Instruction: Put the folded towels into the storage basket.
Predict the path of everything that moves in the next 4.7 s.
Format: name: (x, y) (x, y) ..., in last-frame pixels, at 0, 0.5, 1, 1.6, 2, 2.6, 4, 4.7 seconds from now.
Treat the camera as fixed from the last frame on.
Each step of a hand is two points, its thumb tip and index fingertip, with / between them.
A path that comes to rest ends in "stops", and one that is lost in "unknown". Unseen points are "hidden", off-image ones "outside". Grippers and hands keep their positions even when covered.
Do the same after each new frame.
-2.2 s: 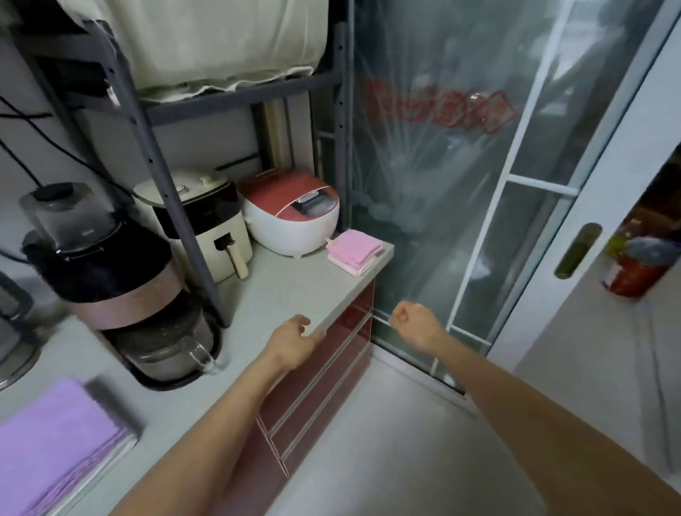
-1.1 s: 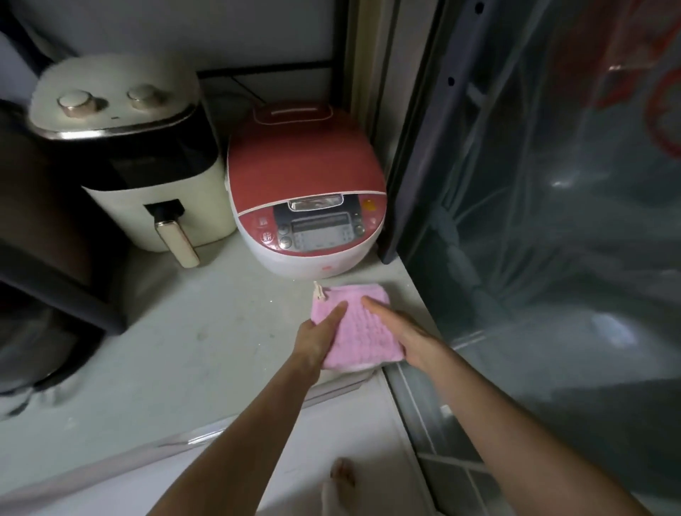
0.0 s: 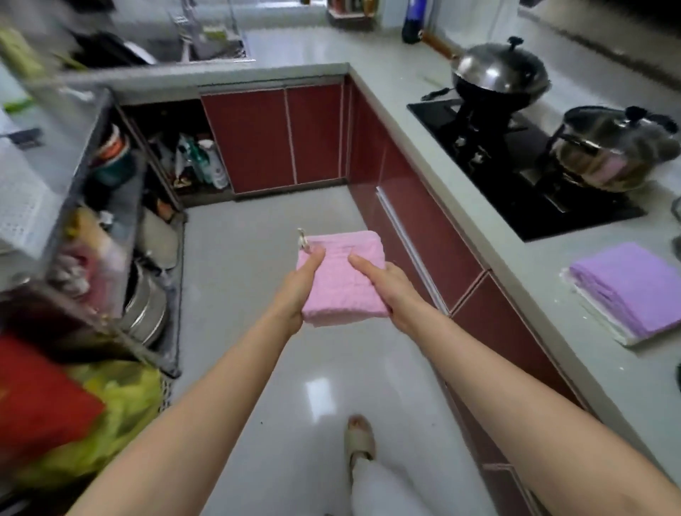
folded pink towel stack: (343, 277) (144, 188) outside outside outside outside outside outside
left hand: (324, 245)/(325, 267) (110, 168)/(124, 188) outside outside outside outside outside outside
right hand: (346, 260)/(352, 269) (137, 168)/(156, 180) outside outside outside outside outside outside

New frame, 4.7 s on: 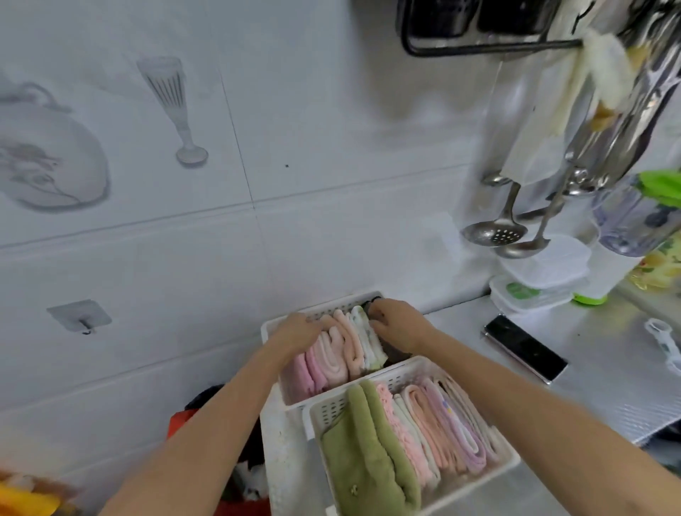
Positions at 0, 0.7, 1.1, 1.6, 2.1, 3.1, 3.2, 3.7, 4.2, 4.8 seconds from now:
folded pink towel stack: (317, 362) hidden hidden hidden hidden hidden hidden (310, 378) stops
folded purple and white towel stack: hidden hidden hidden hidden hidden hidden hidden hidden outside (238, 361)

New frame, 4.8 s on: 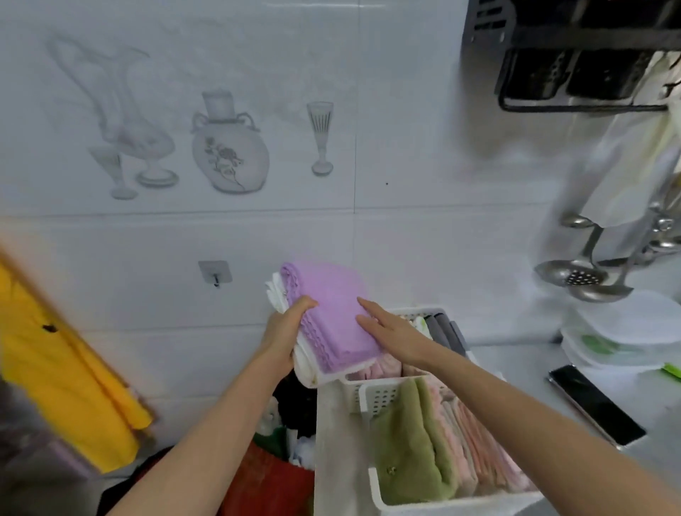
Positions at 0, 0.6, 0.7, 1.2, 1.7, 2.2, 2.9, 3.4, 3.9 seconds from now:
folded pink towel stack: (378, 368) (379, 358) (378, 356) (374, 366) (390, 360) (406, 345) (404, 357) (409, 350) (427, 369)
folded purple and white towel stack: (328, 319) (325, 332) (325, 335) (317, 344) (361, 321) (352, 316) (358, 319) (374, 317) (391, 324)
left hand: (323, 304)/(322, 303) (313, 320)/(306, 316) (315, 322)/(301, 320) (303, 337)/(294, 328) (348, 308)/(345, 303) (335, 301)/(329, 298) (341, 305)/(341, 299) (363, 299)/(364, 297) (399, 303)/(393, 307)
right hand: (359, 315)/(357, 297) (373, 334)/(360, 336) (380, 331)/(363, 327) (385, 351)/(357, 355) (419, 343)/(397, 346) (430, 331)/(400, 333) (427, 348)/(393, 346) (430, 343)/(402, 344) (411, 339)/(405, 316)

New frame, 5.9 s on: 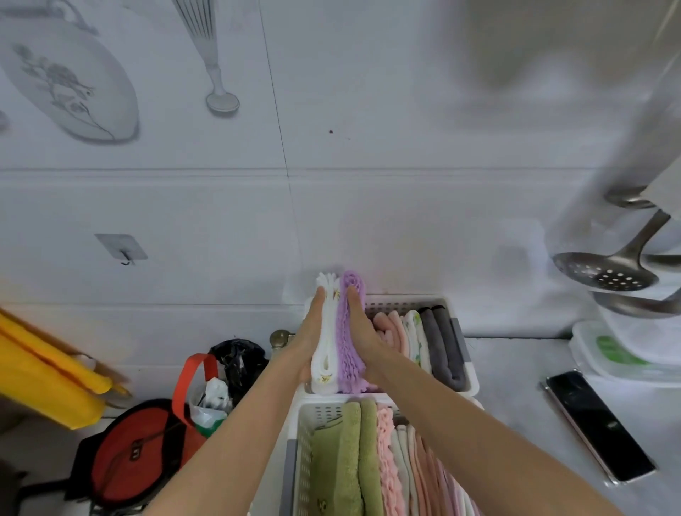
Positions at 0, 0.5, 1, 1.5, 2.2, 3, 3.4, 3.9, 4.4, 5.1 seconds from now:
folded pink towel stack: hidden (379, 368) (377, 370) (372, 370) (391, 358) (385, 358) (383, 358) (376, 363) (385, 371) (360, 367)
folded purple and white towel stack: (337, 334) (328, 335) (314, 333) (310, 334) (317, 330) (314, 330) (317, 328) (324, 333) (345, 336) (331, 327)
left hand: (325, 285)/(345, 299) (361, 313)/(355, 317) (357, 363)/(349, 325) (356, 370)/(357, 323) (357, 366)/(363, 359) (371, 382)/(356, 355) (349, 379)/(340, 380) (343, 325)/(293, 277) (360, 338)/(329, 299) (352, 370)/(327, 305)
right hand: (335, 287)/(340, 309) (358, 337)/(350, 341) (394, 352)/(351, 344) (400, 364)/(373, 369) (410, 347)/(378, 345) (410, 348)/(383, 353) (403, 348)/(376, 351) (399, 349)/(365, 327) (371, 346)/(373, 317) (317, 303)/(332, 301)

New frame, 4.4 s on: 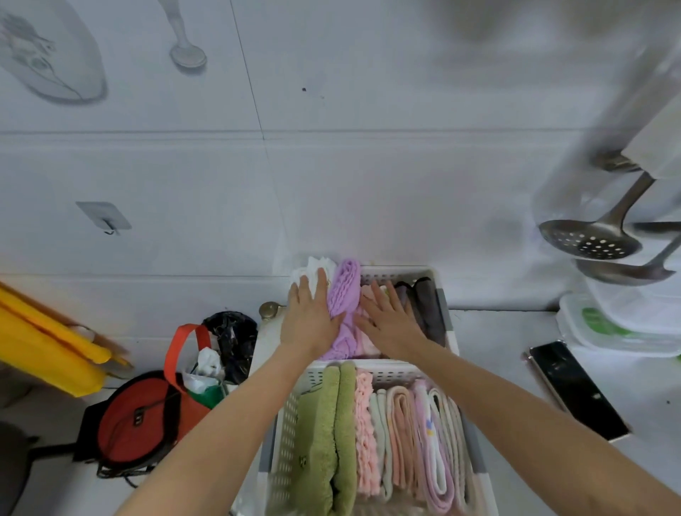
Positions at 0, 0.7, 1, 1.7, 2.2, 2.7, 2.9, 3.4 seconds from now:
folded pink towel stack: (366, 338) (339, 332) stops
folded purple and white towel stack: (330, 306) (316, 297) (316, 301) (296, 301) stops
white basket with green and pastel towels: (372, 438) (372, 438) (372, 438) (372, 438) (370, 444) (342, 441) (341, 438) (336, 451)
left hand: (344, 307)/(314, 269) (335, 337)/(311, 274) (339, 325)/(303, 272) (313, 306)/(282, 266) (294, 387)/(275, 359) (248, 393)/(257, 389) (250, 395)/(261, 384) (320, 426)/(325, 375)
right hand: (356, 315)/(359, 288) (300, 272)/(319, 272) (346, 270)/(344, 286) (419, 307)/(420, 303) (450, 388)/(450, 394) (428, 388)/(424, 394) (429, 389)/(425, 394) (370, 449)/(378, 398)

